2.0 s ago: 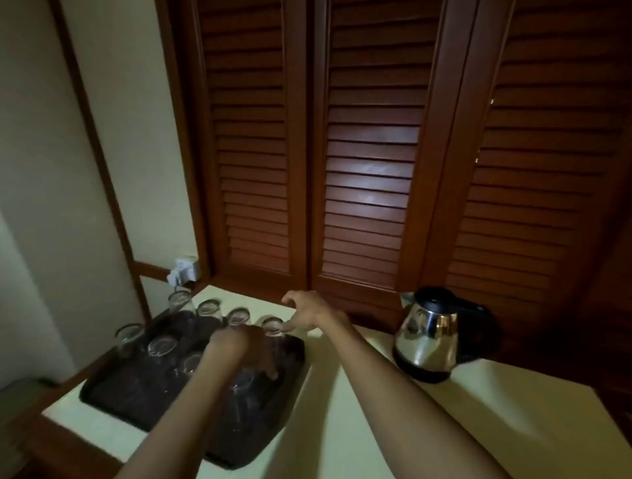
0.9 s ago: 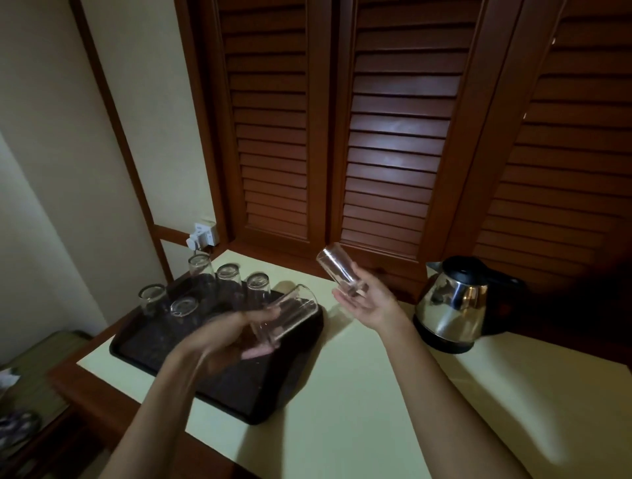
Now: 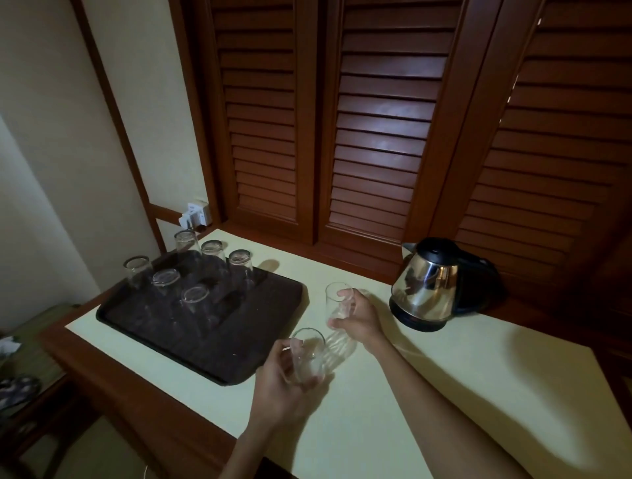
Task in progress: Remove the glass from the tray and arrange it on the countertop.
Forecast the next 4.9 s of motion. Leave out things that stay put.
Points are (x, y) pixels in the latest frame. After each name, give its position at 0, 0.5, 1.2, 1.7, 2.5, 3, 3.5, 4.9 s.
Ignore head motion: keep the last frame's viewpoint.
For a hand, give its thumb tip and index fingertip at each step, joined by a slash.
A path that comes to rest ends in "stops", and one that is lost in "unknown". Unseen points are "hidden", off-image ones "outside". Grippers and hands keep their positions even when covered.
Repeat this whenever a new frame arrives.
clear drinking glass: (199, 308) (199, 308) (203, 305) (226, 298) (295, 287) (377, 382) (382, 391) hidden
clear drinking glass: (242, 269) (242, 269) (239, 266) (244, 256) (358, 257) (395, 319) (400, 331) hidden
left hand: (330, 381)/(305, 352) (282, 373)/(285, 323) (203, 296)/(203, 284) (219, 279)/(212, 279) (318, 319)/(308, 288) (411, 421)/(383, 385) (413, 404)/(389, 391) (171, 275)/(167, 272)
right hand: (328, 327)/(338, 302) (354, 302)/(355, 265) (230, 276)/(237, 248) (240, 254)/(249, 240) (351, 275)/(348, 255) (385, 343)/(395, 314) (391, 357)/(402, 328) (200, 261)/(207, 241)

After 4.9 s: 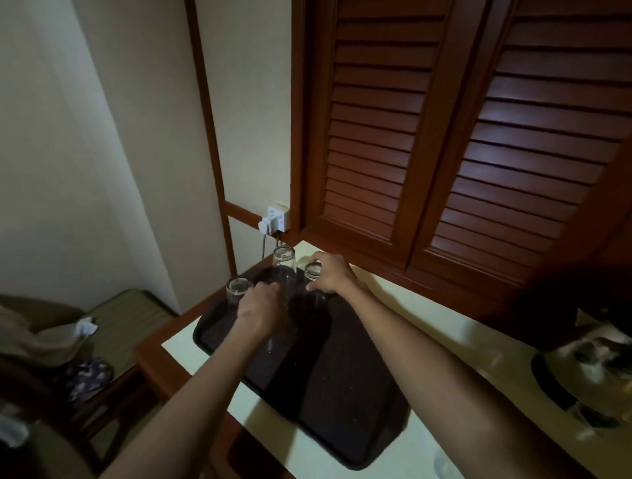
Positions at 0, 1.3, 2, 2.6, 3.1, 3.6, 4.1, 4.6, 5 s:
clear drinking glass: (274, 324) (399, 352) outside outside outside stops
clear drinking glass: (315, 281) (487, 294) outside outside outside stops
clear drinking glass: (239, 293) (239, 293) (239, 293) (239, 293) (239, 293) (239, 293) (242, 293) (243, 300) (274, 285)
clear drinking glass: (284, 266) (284, 266) (284, 266) (284, 266) (284, 266) (284, 266) (280, 263) (289, 269) (342, 247)
left hand: (280, 306)/(273, 300) (464, 419)/(433, 376) outside outside outside (304, 336)/(302, 302) (252, 293)/(242, 276) (247, 286)/(231, 281) (255, 281)/(268, 301)
right hand: (307, 289)/(311, 263) (484, 323)/(477, 298) outside outside outside (349, 307)/(343, 290) (275, 278)/(279, 242) (284, 273)/(286, 251) (349, 249)/(350, 257)

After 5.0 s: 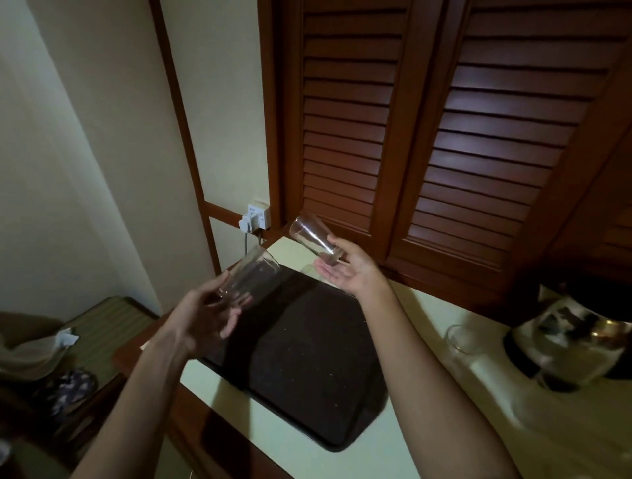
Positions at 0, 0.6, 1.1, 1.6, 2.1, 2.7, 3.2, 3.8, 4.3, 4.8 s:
clear drinking glass: (249, 278) (575, 394) outside outside outside stops
clear drinking glass: (317, 239) (575, 298) outside outside outside stops
steel kettle with black handle: (573, 336) (573, 336) (573, 336) (573, 336) (573, 336) (573, 336) (573, 337) outside outside outside
left hand: (229, 276)/(245, 295) outside/(553, 391) outside outside outside (625, 309)/(624, 315) (631, 312)/(621, 274) outside outside outside
right hand: (323, 240)/(326, 248) (565, 329)/(538, 294) outside outside outside outside (631, 322)/outside outside outside outside

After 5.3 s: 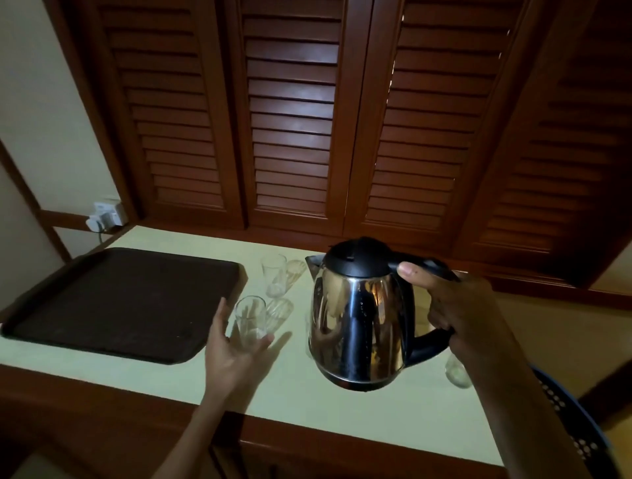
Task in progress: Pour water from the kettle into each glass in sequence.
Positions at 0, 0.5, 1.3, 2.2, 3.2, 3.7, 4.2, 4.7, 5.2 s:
clear drinking glass: (251, 321) (252, 323) (243, 351) (243, 363) (244, 363) (246, 363) (247, 361) (250, 360) (254, 343)
steel kettle with black handle: (358, 315) (350, 330) (323, 365) (321, 374) (324, 373) (326, 369) (326, 368) (327, 367) (329, 363)
left hand: (275, 338)/(233, 298) (271, 337)/(253, 306) (257, 372)/(244, 325) (256, 388)/(245, 340) (259, 387)/(247, 339) (260, 385)/(250, 337) (262, 383)/(250, 336) (264, 380)/(253, 334) (268, 366)/(256, 325)
right hand: (401, 270)/(409, 282) (389, 283)/(408, 302) (341, 314)/(356, 321) (321, 318)/(344, 335) (319, 321)/(344, 328) (319, 320)/(344, 324) (320, 319)/(341, 321) (325, 312)/(347, 322) (353, 325)/(368, 333)

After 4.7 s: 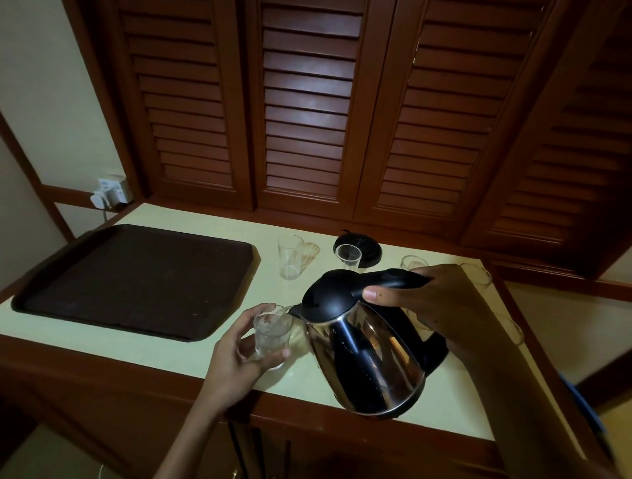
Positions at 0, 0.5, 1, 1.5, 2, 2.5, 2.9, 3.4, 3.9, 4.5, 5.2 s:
clear drinking glass: (273, 337) (275, 321) (276, 307) stops
clear drinking glass: hidden hidden hidden (348, 315) (345, 313) (361, 341) (380, 357) (381, 363) (383, 362) (383, 363) (383, 367)
steel kettle with black handle: (360, 345) (359, 340) (400, 345) (460, 365) (479, 373) (509, 381) (509, 392) (517, 392) (526, 394) (520, 392) (524, 401)
left hand: (288, 358)/(277, 312) (290, 344)/(278, 303) (293, 325)/(277, 289) (351, 355)/(319, 321) (362, 327)/(344, 296) (383, 365)/(360, 322) (407, 384)/(372, 335) (400, 388)/(379, 340) (401, 386)/(376, 338) (400, 387)/(379, 341) (400, 393)/(378, 343)
right hand: (363, 289)/(386, 300) (387, 304)/(405, 312) (429, 309)/(448, 313) (486, 326)/(515, 330) (511, 333)/(514, 327) (537, 338)/(529, 333) (521, 350)/(513, 336) (517, 351)/(511, 337) (545, 351)/(509, 331) (516, 345)/(521, 340) (523, 350)/(518, 340)

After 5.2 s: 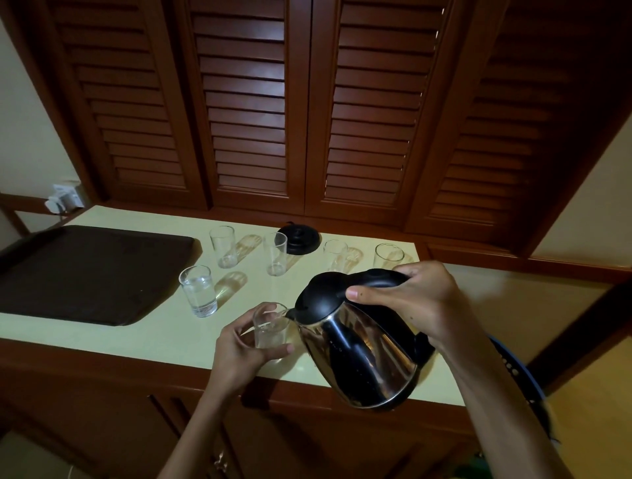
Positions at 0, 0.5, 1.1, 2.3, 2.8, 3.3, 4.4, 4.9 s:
clear drinking glass: (271, 331) (271, 333) (271, 334) (265, 299) stops
clear drinking glass: hidden hidden hidden (326, 309) (326, 309) (326, 305) (310, 323) (308, 326)
steel kettle with black handle: (354, 341) (356, 342) (355, 345) (380, 337) (410, 339) (415, 336) (394, 343) (392, 347)
left hand: (292, 354)/(278, 313) (293, 357)/(278, 314) (293, 358)/(280, 318) (285, 312)/(263, 276) (344, 335)/(309, 291) (356, 319)/(336, 289) (334, 349)/(319, 308) (333, 355)/(317, 310)
right hand: (344, 296)/(367, 294) (345, 305)/(366, 302) (345, 300)/(368, 293) (409, 300)/(421, 312) (441, 306)/(455, 313) (442, 301)/(447, 302) (412, 302)/(423, 306) (399, 300)/(416, 309)

